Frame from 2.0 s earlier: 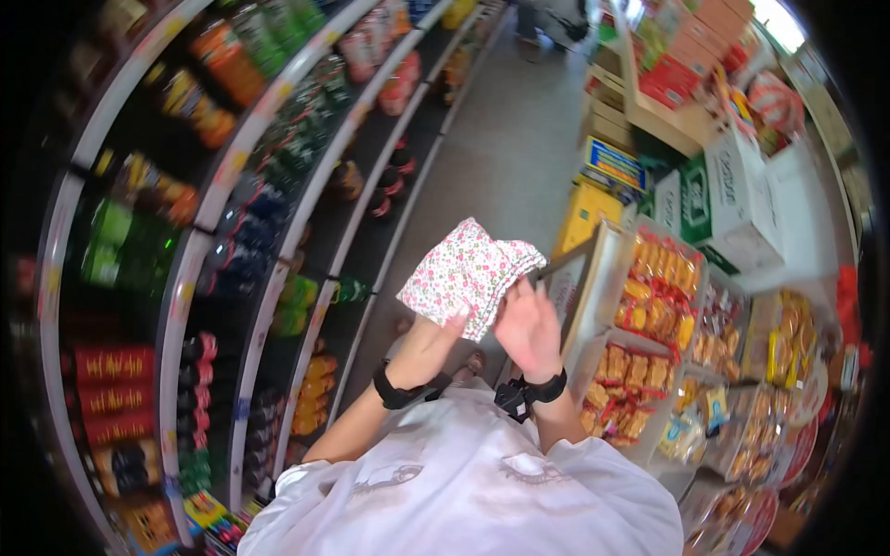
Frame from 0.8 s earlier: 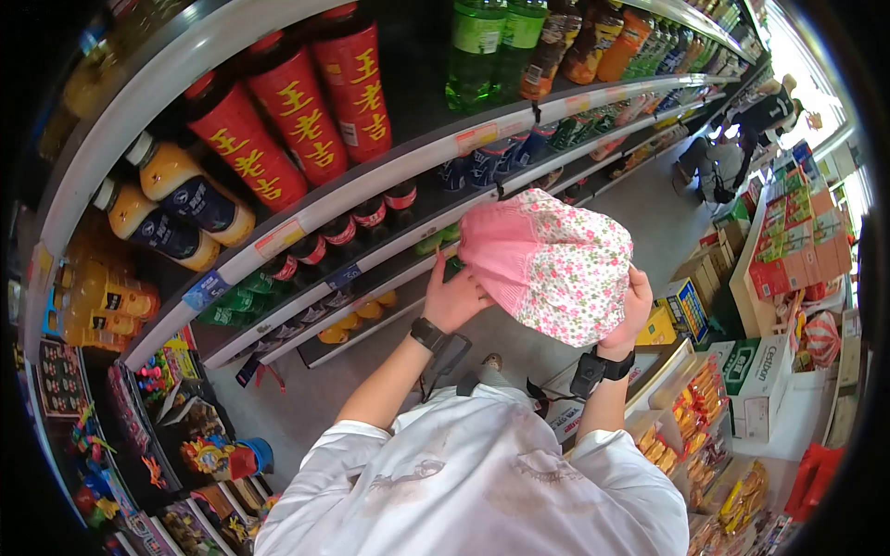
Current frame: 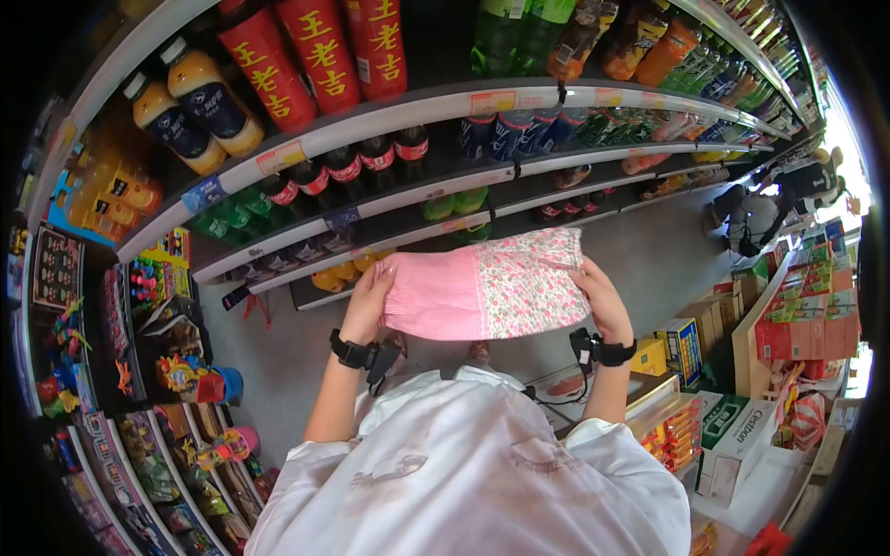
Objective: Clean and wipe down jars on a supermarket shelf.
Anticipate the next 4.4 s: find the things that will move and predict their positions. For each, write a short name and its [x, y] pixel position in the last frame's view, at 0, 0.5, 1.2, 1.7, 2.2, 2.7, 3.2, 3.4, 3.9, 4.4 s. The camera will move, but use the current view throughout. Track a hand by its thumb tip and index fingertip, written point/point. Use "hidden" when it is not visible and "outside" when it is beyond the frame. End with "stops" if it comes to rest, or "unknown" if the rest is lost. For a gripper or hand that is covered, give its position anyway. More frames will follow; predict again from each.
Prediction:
pink striped and floral cloth: [483, 288] [427, 289] [402, 281] [419, 293] [402, 258] [418, 298] [436, 321] [435, 308] [357, 375] hidden
left hand: [391, 270]/[398, 261] [403, 273]/[406, 258] [366, 288]/[363, 259] [385, 301]/[372, 262] [406, 308]/[389, 261] [396, 312]/[390, 279] [391, 311]/[405, 291] [422, 310]/[430, 290] [352, 390]/[354, 382] [370, 478]/[374, 467]
right hand: [572, 272]/[561, 257] [456, 301]/[448, 265] [472, 266]/[468, 240] [441, 276]/[428, 270] [388, 295]/[382, 281] [423, 271]/[403, 268] [452, 297]/[440, 296] [466, 302]/[451, 309] [556, 425]/[553, 414] [526, 445]/[526, 444]

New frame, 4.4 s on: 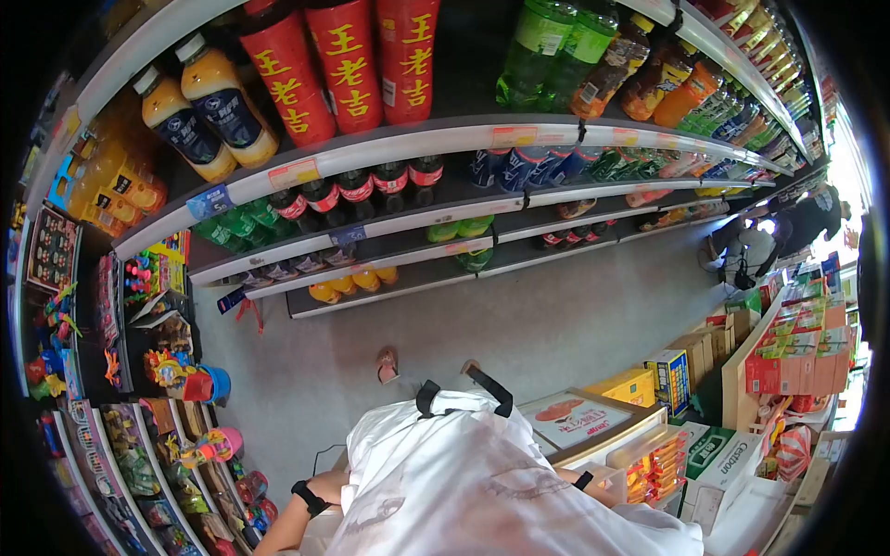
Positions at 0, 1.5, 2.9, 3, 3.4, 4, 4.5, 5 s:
pink striped and floral cloth: hidden hidden hidden hidden [292, 402] [284, 378] [233, 358] [232, 382]
left hand: [362, 497]/[365, 486] [376, 447]/[364, 447] [402, 443]/[389, 435] [366, 434]/[360, 429] [312, 421]/[301, 415] [293, 389]/[290, 397] [228, 359]/[233, 364] unknown
right hand: [516, 473]/[516, 471] [506, 410]/[518, 406] [453, 376]/[466, 377] [430, 379]/[442, 378] [360, 332]/[368, 325] [113, 420]/[85, 403] unknown

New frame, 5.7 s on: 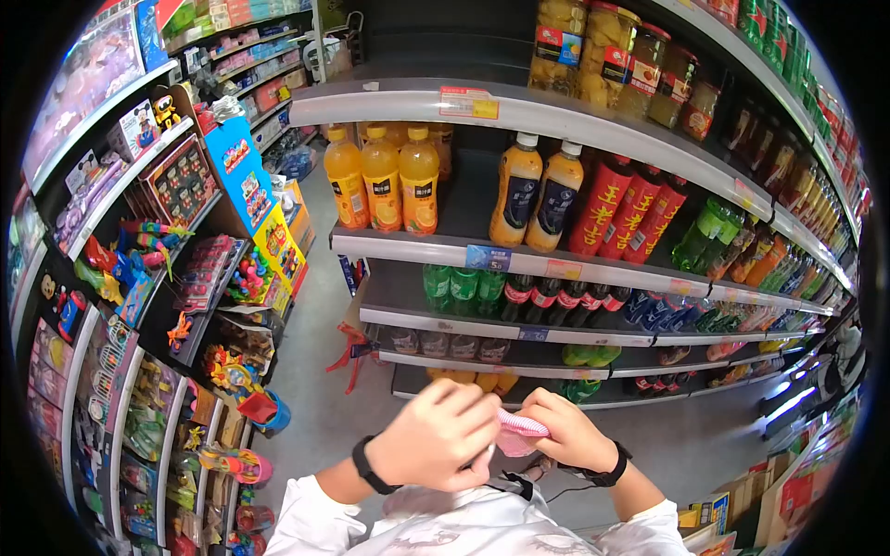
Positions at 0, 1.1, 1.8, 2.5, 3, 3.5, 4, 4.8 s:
pink striped and floral cloth: [517, 432] [508, 397] [587, 407] [672, 362] [689, 330] [718, 306] [769, 234] [718, 121]
left hand: [484, 450]/[491, 425] [645, 469]/[672, 460] [750, 400]/[773, 365] [807, 411]/[840, 406] [791, 388]/[777, 405] [722, 293]/[735, 285] [604, 133]/[606, 105] [583, 52]/[529, 6]
right hand: [529, 439]/[515, 419] [531, 413]/[528, 400] [595, 412]/[593, 399] [679, 368]/[676, 353] [695, 338]/[694, 324] [719, 317]/[723, 296] [769, 246]/[775, 224] [723, 123]/[717, 102]

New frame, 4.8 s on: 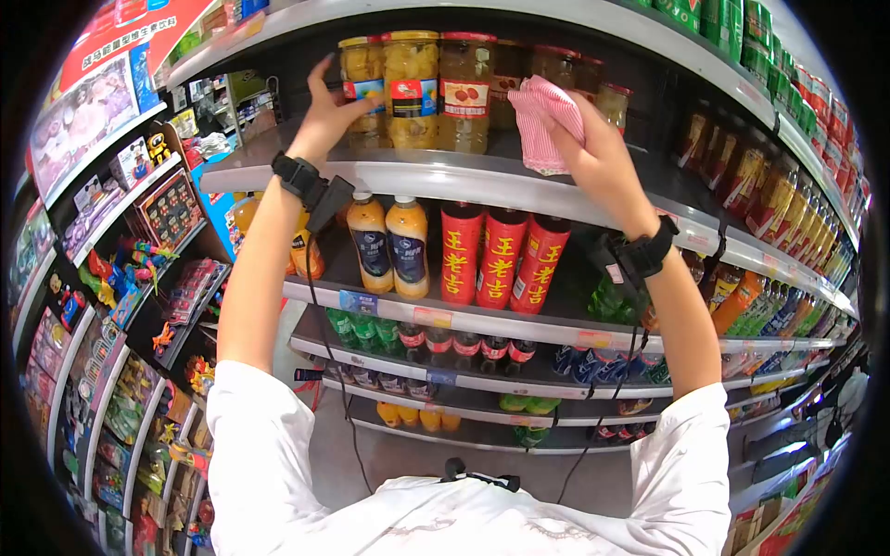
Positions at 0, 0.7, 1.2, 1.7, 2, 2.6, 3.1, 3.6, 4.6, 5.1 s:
pink striped and floral cloth: [547, 125] [522, 138] [522, 139] [522, 143] [532, 143] [454, 361] [467, 401] [457, 404] [591, 440] [583, 431]
yellow fruit jar with blue label and red-yellow lid: [363, 92] [363, 92] [360, 92] [345, 82] [322, 113] [402, 304] [437, 351] [431, 374] [566, 406] [559, 410]
left hand: [376, 97]/[335, 64] [374, 102]/[367, 85] [374, 102]/[364, 86] [372, 94]/[344, 67] [346, 126]/[318, 99] [385, 325]/[411, 296] [434, 370]/[426, 333] [422, 390]/[429, 363] [561, 401]/[586, 384] [557, 414]/[580, 400]
right hand: [553, 125]/[547, 98] [531, 143]/[533, 116] [532, 145]/[534, 121] [523, 154]/[530, 126] [534, 155]/[540, 128] [448, 382]/[448, 330] [455, 418]/[453, 375] [449, 422]/[445, 377] [574, 452]/[602, 415] [561, 445]/[604, 405]

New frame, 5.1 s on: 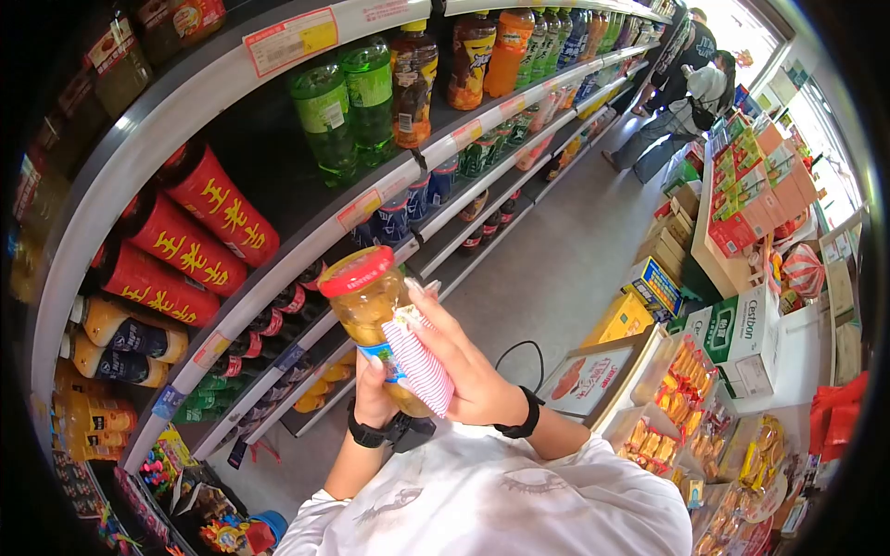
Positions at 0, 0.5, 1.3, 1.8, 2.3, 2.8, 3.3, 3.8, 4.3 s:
pink striped and floral cloth: [419, 361] [427, 338] [440, 355] [411, 375] [436, 332] [416, 386] [417, 353] [412, 368] [418, 388]
yellow fruit jar with blue label and red-yellow lid: [382, 334] [394, 346] [401, 342] [371, 323] [404, 342] [360, 330] [397, 348] [400, 337] [384, 327]
left hand: [375, 362]/[394, 301] [395, 369]/[390, 314] [390, 378]/[391, 310] [334, 331]/[365, 289] [393, 367]/[407, 312] [331, 339]/[376, 280] [358, 361]/[405, 309] [347, 326]/[405, 293] [336, 309]/[407, 276]
right hand: [414, 386]/[410, 321] [398, 370]/[403, 286] [404, 379]/[414, 295] [399, 392]/[388, 336] [407, 360]/[411, 283] [404, 414]/[388, 360] [408, 386]/[391, 323] [406, 396]/[385, 353] [408, 406]/[388, 383]

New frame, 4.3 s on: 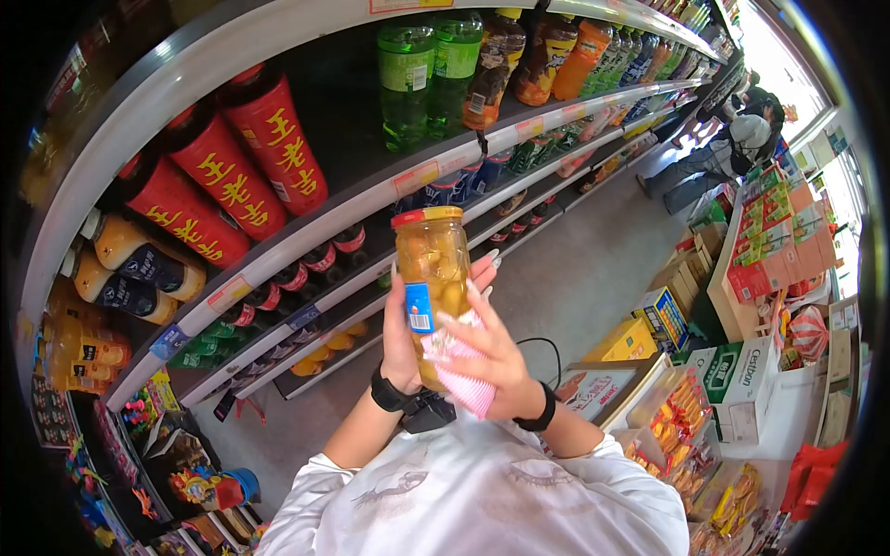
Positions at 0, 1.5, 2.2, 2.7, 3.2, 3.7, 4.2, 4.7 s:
pink striped and floral cloth: [463, 367] [472, 347] [460, 359] [502, 299] [548, 365] [492, 340] [492, 324] [503, 298]
yellow fruit jar with blue label and red-yellow lid: [435, 299] [425, 294] [437, 302] [480, 317] [497, 333] [477, 307] [470, 289] [471, 309]
left hand: [391, 271]/[466, 251] [372, 265]/[461, 236] [396, 278]/[474, 251] [439, 293]/[470, 269] [464, 358]/[495, 299] [447, 309]/[479, 278] [436, 282]/[460, 253] [431, 291]/[458, 267]
right hand: [445, 384]/[436, 357] [447, 366]/[449, 317] [458, 377]/[439, 338] [478, 324]/[486, 268] [506, 375]/[540, 342] [470, 357]/[471, 319] [461, 343]/[472, 296] [469, 326]/[480, 273]

